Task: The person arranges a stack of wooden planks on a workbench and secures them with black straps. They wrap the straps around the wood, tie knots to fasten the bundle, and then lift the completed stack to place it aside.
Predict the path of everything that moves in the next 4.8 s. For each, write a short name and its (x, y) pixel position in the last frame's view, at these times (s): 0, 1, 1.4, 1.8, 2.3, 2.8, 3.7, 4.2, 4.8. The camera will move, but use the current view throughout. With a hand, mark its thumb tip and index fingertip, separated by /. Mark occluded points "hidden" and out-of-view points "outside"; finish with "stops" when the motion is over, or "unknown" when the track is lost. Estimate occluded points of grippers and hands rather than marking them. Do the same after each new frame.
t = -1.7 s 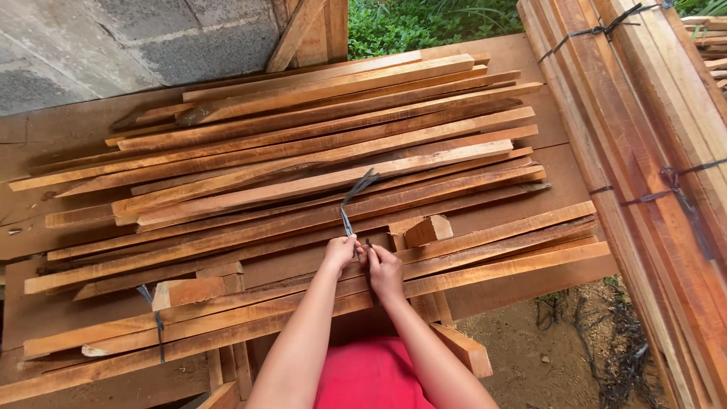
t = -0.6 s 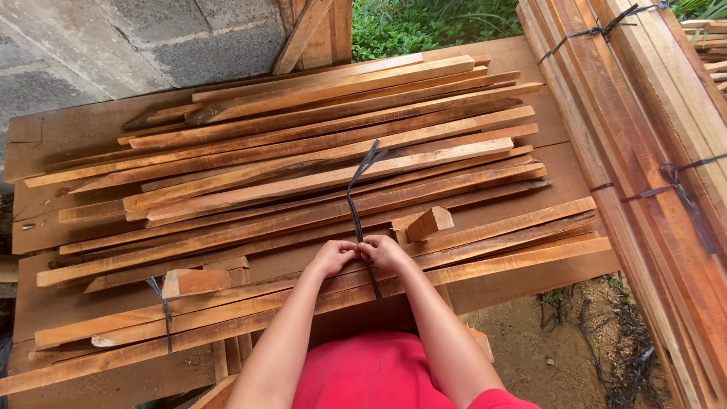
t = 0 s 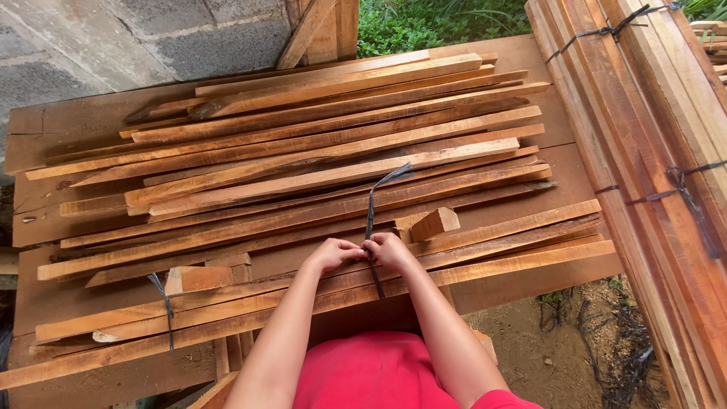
left hand: (365, 256)/(364, 253) (368, 256)/(367, 247) (368, 255)/(366, 251) (357, 249)/(354, 255) (362, 249)/(360, 250) (354, 248)/(354, 252) (353, 234)/(362, 247) (357, 240)/(362, 245) (356, 240)/(361, 243)
right hand: (367, 243)/(366, 250) (370, 242)/(368, 251) (367, 260)/(372, 248) (361, 261)/(365, 257) (370, 253)/(371, 253) (369, 252)/(364, 253) (363, 274)/(364, 275) (369, 260)/(366, 267) (364, 270)/(362, 274)

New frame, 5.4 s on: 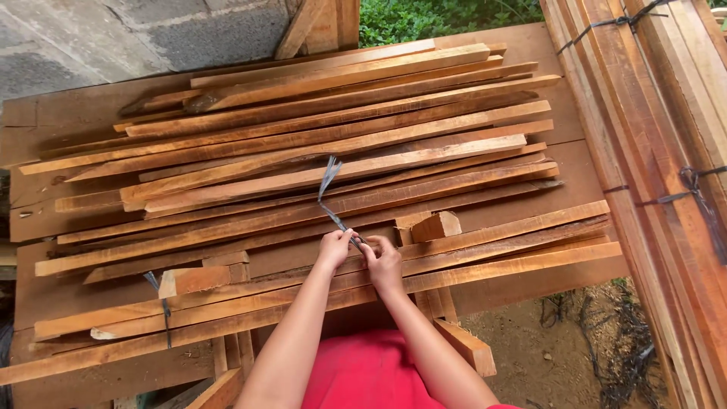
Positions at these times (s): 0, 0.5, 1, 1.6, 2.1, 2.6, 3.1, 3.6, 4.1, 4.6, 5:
black strap: (358, 242) (362, 241) (372, 244) (369, 246) (372, 245) (369, 247) (366, 253) stops
left hand: (355, 232)/(358, 240) (362, 229)/(363, 238) (359, 251)/(359, 248) (365, 253)/(363, 250) (367, 253)/(366, 251) (367, 252)/(366, 250) (362, 247)/(362, 248) (366, 240)/(359, 246) (375, 251)/(371, 251) (375, 246)/(369, 246) (367, 238)/(366, 241)
right hand: (363, 247)/(366, 239) (362, 250)/(360, 246) (368, 245)/(366, 252) (366, 256)/(367, 248) (371, 253)/(374, 253) (368, 256)/(373, 256) (372, 265)/(377, 269) (376, 274)/(382, 276) (371, 268)/(374, 268) stops

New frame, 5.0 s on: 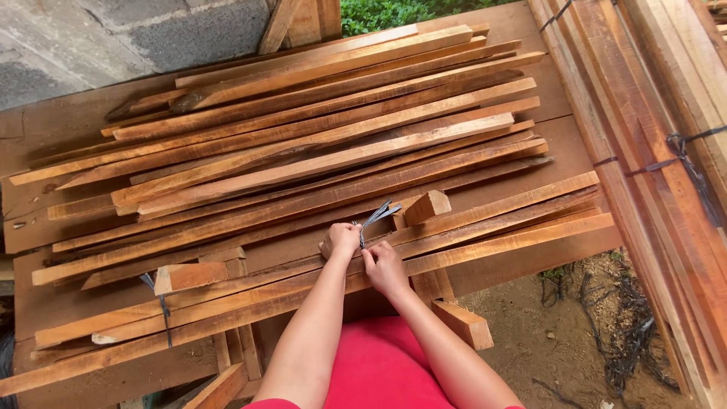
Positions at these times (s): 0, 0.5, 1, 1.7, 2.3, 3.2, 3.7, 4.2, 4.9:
right hand: (364, 252)/(366, 259) (366, 254)/(365, 259) (366, 254)/(363, 255) (368, 258)/(363, 260) (369, 257)/(363, 256) (365, 260)/(364, 257) (359, 263)/(364, 263) stops

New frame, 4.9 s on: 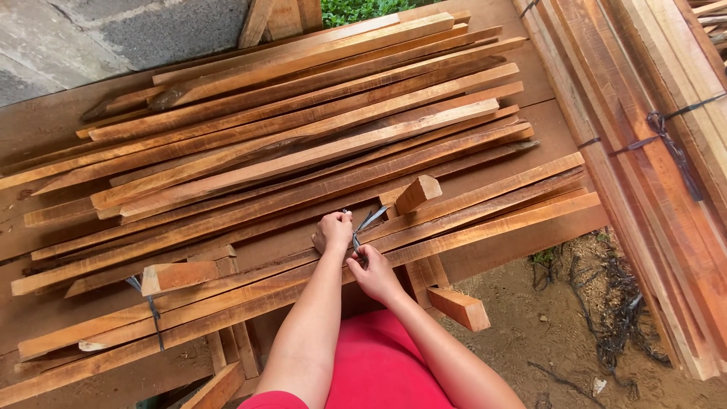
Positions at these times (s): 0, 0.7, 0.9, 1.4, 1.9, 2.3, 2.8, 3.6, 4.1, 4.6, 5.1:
bundle of wooden planks: (311, 276) (311, 276) (311, 276) (311, 276) (311, 276) (311, 276) (312, 281) (330, 294) (341, 310) stops
black strap: (356, 241) (405, 284) stops
left hand: (347, 215)/(351, 220) (315, 252)/(308, 243) (315, 264)/(303, 258) (314, 262)/(303, 256) (313, 261)/(302, 254) (310, 264)/(306, 257) (312, 263)/(305, 256) (324, 297)/(313, 282) (328, 338)/(308, 300) (314, 332)/(309, 299) (322, 338)/(332, 352)
right hand: (349, 263)/(353, 259) (364, 254)/(369, 238) (362, 255)/(369, 234) (363, 254)/(369, 234) (363, 251)/(369, 230) (336, 289)/(338, 252) (326, 292)/(339, 255) (340, 308)/(345, 261) (358, 324)/(349, 281) (362, 317)/(354, 285) (336, 323)/(351, 287)

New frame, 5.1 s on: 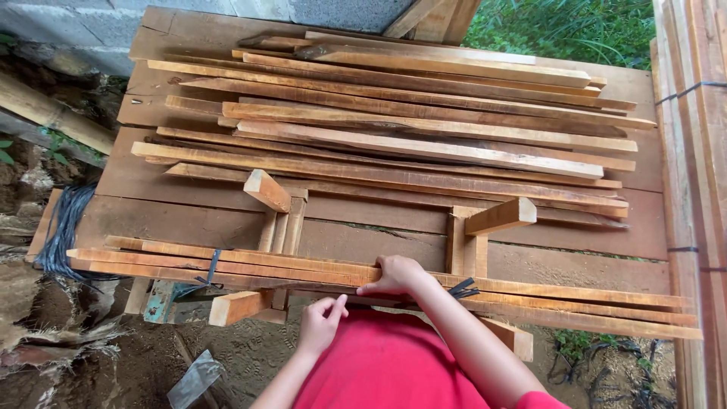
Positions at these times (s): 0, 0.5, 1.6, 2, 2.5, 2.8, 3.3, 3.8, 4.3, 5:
bundle of wooden planks: (369, 281) (364, 281) (354, 278) (349, 272) (344, 280) (345, 276) (351, 274) (347, 270) (344, 270) (358, 274)
left hand: (343, 300)/(345, 318) (345, 275)/(361, 280) (356, 276)/(363, 286) (271, 291)/(328, 277) (286, 272)/(323, 264) (291, 264)/(323, 257) (292, 266)/(317, 259) (257, 268)/(281, 264) (247, 237)/(279, 260) (367, 260)/(384, 281)
right hand: (360, 294)/(385, 272) (353, 273)/(368, 266) (354, 254)/(370, 271) (333, 290)/(352, 248) (369, 306)/(365, 260) (373, 303)/(366, 267) (371, 296)/(372, 261) (286, 258)/(309, 253) (274, 256)/(294, 257) (380, 262)/(414, 279)

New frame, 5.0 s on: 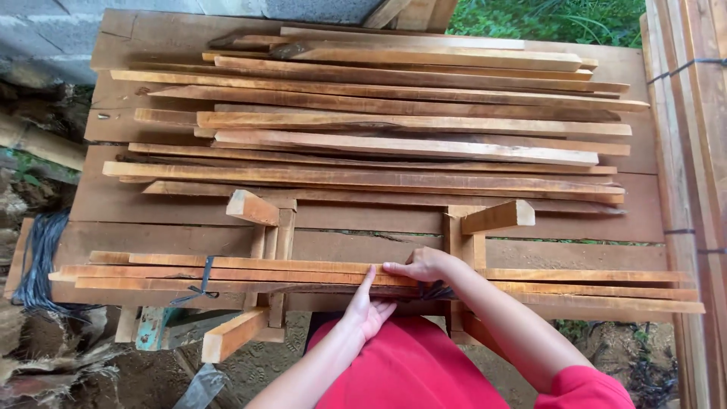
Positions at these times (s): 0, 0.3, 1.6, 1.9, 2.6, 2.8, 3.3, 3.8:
bundle of wooden planks: (363, 282) (368, 281) (354, 284) (364, 289) (360, 289) (359, 291) (374, 290) (522, 350)
left hand: (371, 268)/(390, 284) (371, 270)/(389, 282) (244, 289)/(278, 273) (255, 293)/(289, 270) (263, 290)/(299, 260) (265, 288)/(301, 257) (269, 312)/(283, 277) (309, 325)/(321, 266)
right hand: (385, 269)/(420, 281) (386, 271)/(417, 281) (450, 307)/(451, 263) (457, 315)/(451, 265) (481, 317)/(477, 269) (480, 320)/(479, 277) (510, 316)/(511, 271) outside/(700, 371)

